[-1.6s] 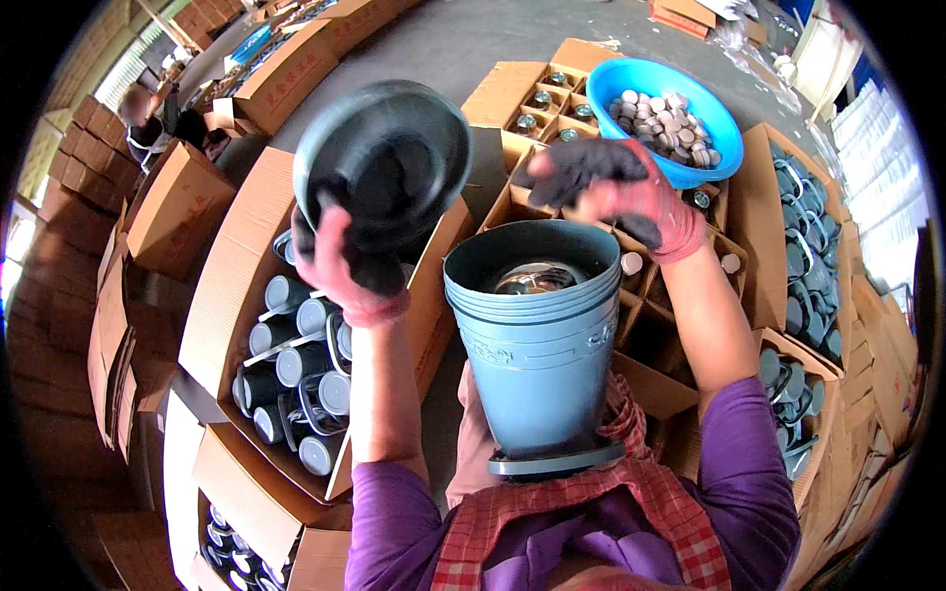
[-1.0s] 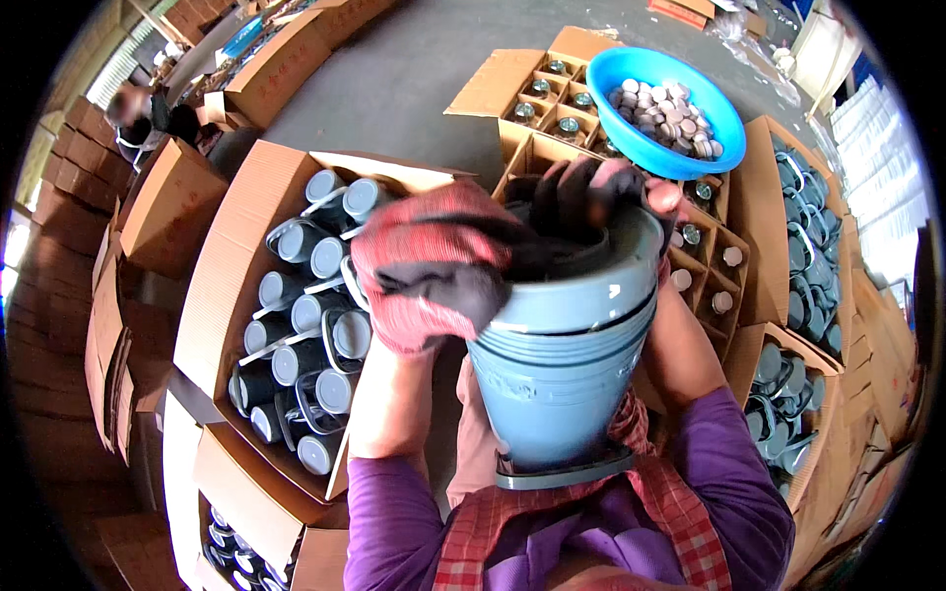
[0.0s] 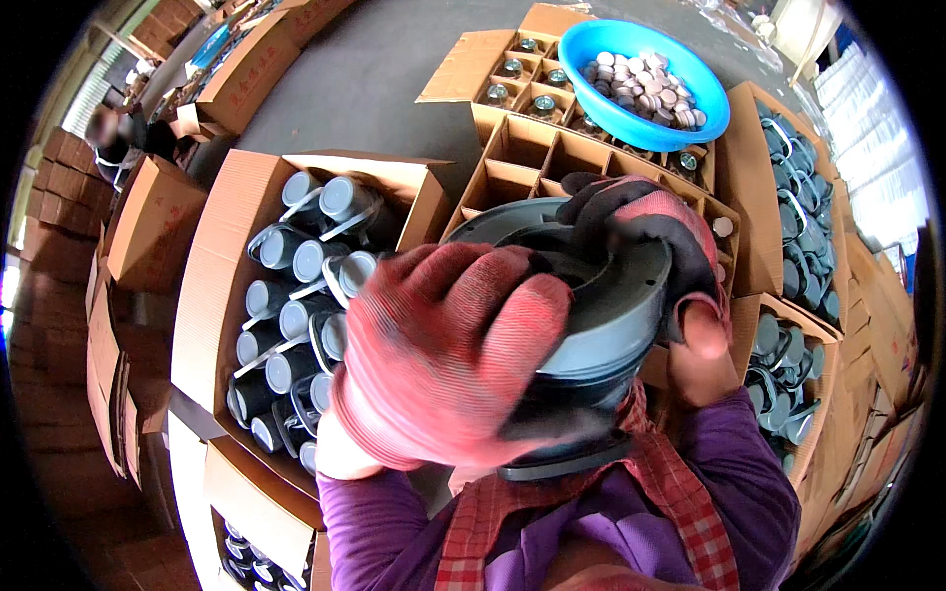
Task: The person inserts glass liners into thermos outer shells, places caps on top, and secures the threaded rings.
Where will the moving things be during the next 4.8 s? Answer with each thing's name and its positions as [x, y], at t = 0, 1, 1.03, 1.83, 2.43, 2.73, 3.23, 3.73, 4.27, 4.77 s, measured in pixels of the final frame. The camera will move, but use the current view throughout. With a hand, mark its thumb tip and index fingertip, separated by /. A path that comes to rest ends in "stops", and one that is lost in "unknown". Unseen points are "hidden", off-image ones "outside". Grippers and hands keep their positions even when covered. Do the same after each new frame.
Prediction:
blue-grey thermos shell: [569, 399] [521, 357] [521, 355] [520, 358] [574, 398] [599, 381] [585, 355] [533, 323] [507, 303] [517, 229]
round threaded thermos base: [562, 281] [494, 241] [494, 239] [499, 250] [578, 323] [637, 302] [607, 254] [496, 201] [439, 205] [394, 231]
blue-grey cup cap: hidden [543, 437] [543, 436] hidden hidden hidden hidden [563, 424] [576, 406] [576, 406]
left hand: [591, 410]/[550, 300] [484, 292]/[471, 229] [487, 294]/[470, 230] [410, 241]/[458, 224] [519, 254]/[574, 245] [578, 316]/[591, 292] [544, 303]/[553, 285] [476, 317]/[486, 308] [476, 298]/[483, 293] [372, 233]/[378, 232]
right hand: [713, 323]/[619, 229] [516, 189]/[514, 200] [517, 187]/[516, 203] [590, 204]/[510, 179] [648, 326]/[588, 303] [609, 300]/[604, 250] [592, 259]/[614, 233] [590, 257]/[586, 200] [549, 422]/[518, 398] [602, 142]/[584, 131]

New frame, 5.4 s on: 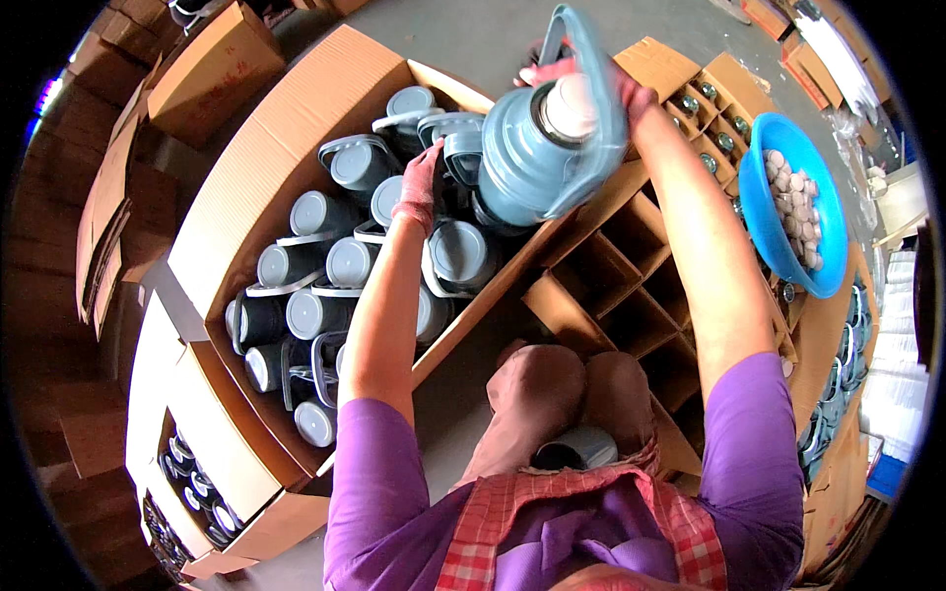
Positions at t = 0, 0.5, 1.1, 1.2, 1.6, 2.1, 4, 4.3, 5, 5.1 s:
blue-grey thermos shell: [535, 160] [484, 166] [521, 210] stops
silver glass liner: [566, 112] [455, 133] [525, 189] [525, 189] [525, 189] [525, 189] hidden hidden hidden hidden
blue-grey cup cap: [576, 451] [576, 451] [576, 451] [576, 451] [559, 457] [599, 387] [523, 188] stops
blue-grey thermos shell: hidden hidden hidden hidden hidden hidden [764, 580] [740, 416] [691, 514] [698, 521]
round threaded thermos base: hidden hidden hidden hidden hidden hidden [750, 543] [666, 271] [788, 467] [759, 402]
left hand: [443, 143]/[455, 142] [419, 178]/[423, 167] [509, 231]/[505, 189] [504, 225]/[494, 192] [511, 311]/[502, 271] [566, 419]/[594, 350] [664, 462]/[692, 441] [678, 408]/[692, 386] [684, 382]/[697, 367] [698, 354]/[712, 346]
right hand: [536, 73]/[527, 72] [451, 106]/[452, 79] [492, 126]/[493, 113] [509, 142]/[503, 130] [570, 480]/[550, 441] [650, 390]/[656, 365] unknown

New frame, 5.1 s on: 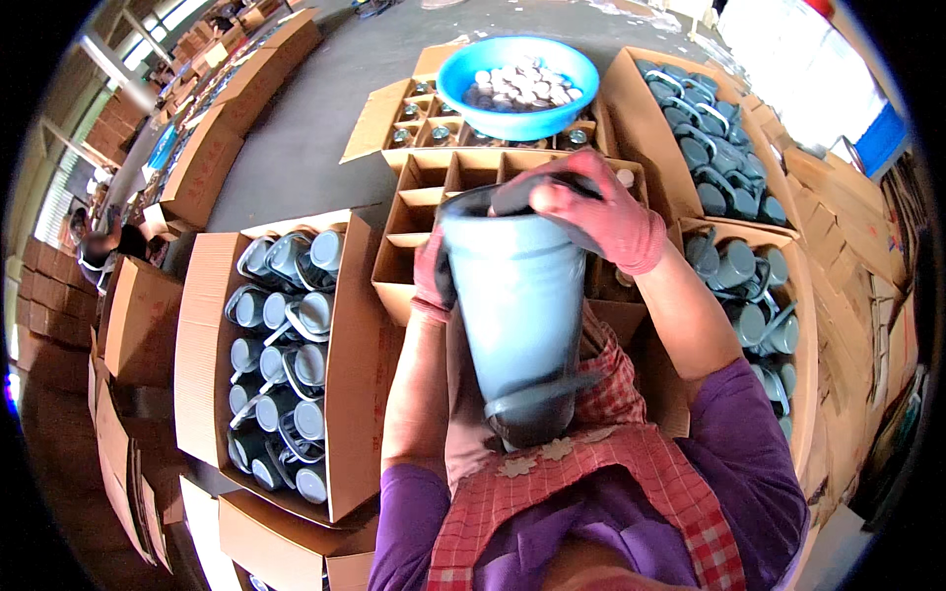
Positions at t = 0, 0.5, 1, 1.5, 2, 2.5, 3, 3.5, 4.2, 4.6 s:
blue-grey thermos shell: [520, 318] [492, 272] [492, 272] [492, 272] [492, 272] [492, 272] [512, 286] [526, 278] [511, 291] [503, 280]
round threaded thermos base: [510, 210] [446, 188] [432, 173] [349, 161] [325, 242] [388, 150] [511, 198] [530, 207] [500, 209] [487, 204]
silver glass liner: [577, 226] [577, 226] [573, 218] [451, 121] [496, 192] [495, 222] hidden hidden hidden hidden
left hand: [464, 236]/[483, 223] [433, 202]/[410, 189] [396, 158]/[404, 156] [461, 207]/[461, 195] [376, 185]/[401, 162] [365, 196]/[340, 162] [484, 255]/[476, 203] [511, 266]/[500, 207] [506, 265]/[483, 215] [506, 270]/[468, 183]
right hand: [530, 212]/[514, 183] [537, 184]/[539, 176] [574, 222]/[574, 182] [512, 190]/[444, 127] [539, 134]/[496, 132] [528, 154]/[502, 142] [598, 175]/[537, 172] [614, 176]/[568, 183] [538, 172]/[527, 190] [538, 150]/[480, 177]

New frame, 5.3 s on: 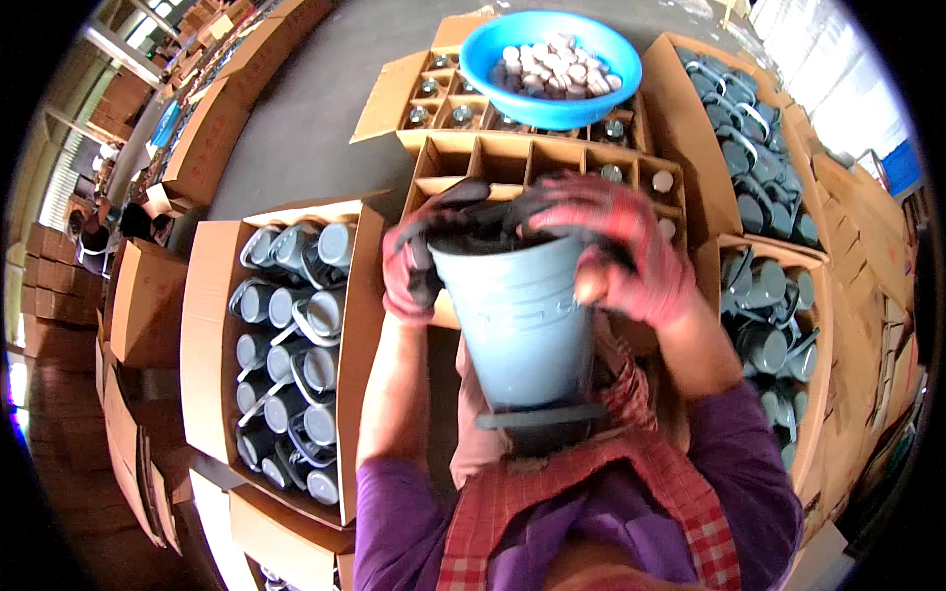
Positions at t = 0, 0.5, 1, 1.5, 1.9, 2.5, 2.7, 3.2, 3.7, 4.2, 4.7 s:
blue-grey thermos shell: [525, 332] [586, 373] [541, 308] [659, 333] [792, 403] [729, 358] [733, 354] [733, 354] [733, 354] hidden hidden
round threaded thermos base: [506, 236] [610, 294] [510, 195] [555, 183] [742, 333] hidden hidden hidden hidden hidden hidden
blue-grey thermos shell: [736, 278] [736, 278] [736, 278] [736, 278] [736, 278] [736, 278] [733, 281] [838, 302] [580, 259] [665, 359] [511, 321]
round threaded thermos base: hidden hidden hidden hidden hidden hidden hidden [766, 290] [564, 101] [752, 254] [497, 209]
left hand: [427, 234]/[470, 199] [551, 284]/[566, 277] [477, 312]/[492, 301] [524, 305]/[545, 289] [600, 294]/[617, 293] [586, 307]/[604, 303] [585, 307]/[605, 304] [652, 318]/[670, 327] [492, 221]/[548, 206] [588, 345]/[591, 330] [404, 205]/[452, 169]
right hand: [585, 267]/[545, 215] [610, 297]/[609, 255] [638, 378]/[641, 299] [721, 443]/[743, 430] [844, 474]/[853, 465] [720, 349]/[719, 329] [728, 296]/[730, 270] unknown

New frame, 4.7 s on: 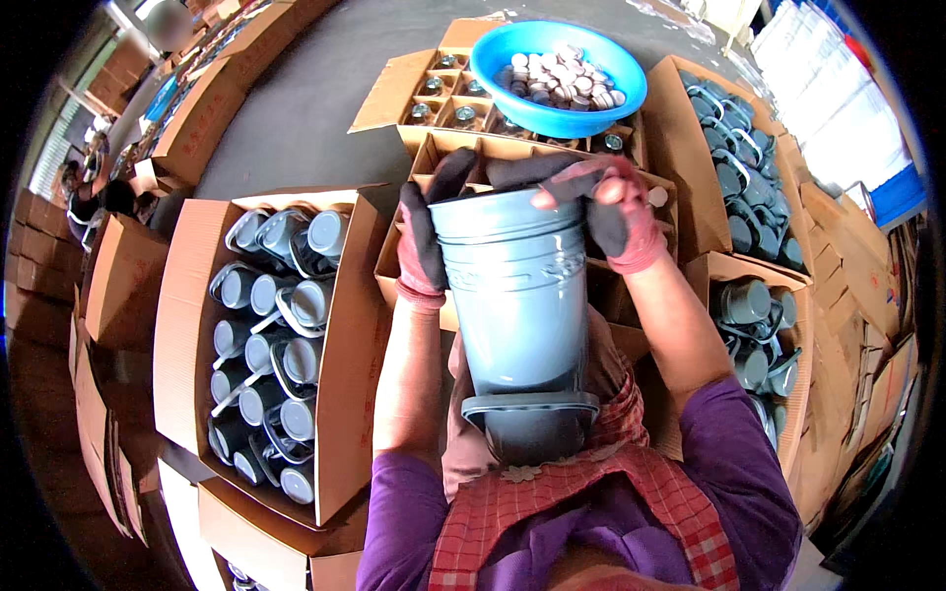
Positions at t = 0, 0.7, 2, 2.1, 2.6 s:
blue-grey thermos shell: [520, 318] [554, 309] stops
round threaded thermos base: [506, 207] [439, 151] [350, 179] [346, 186] [459, 109]
silver glass liner: hidden [634, 305] [549, 130] [545, 143] [559, 218]
left hand: [409, 197]/[457, 166] [383, 127]/[404, 119] [421, 143]/[451, 122] [417, 144]/[448, 123] [400, 147]/[393, 109]
right hand: [625, 195]/[542, 198] [632, 313]/[639, 282] [634, 88]/[603, 74] [626, 114]/[587, 90] [611, 161]/[574, 144]

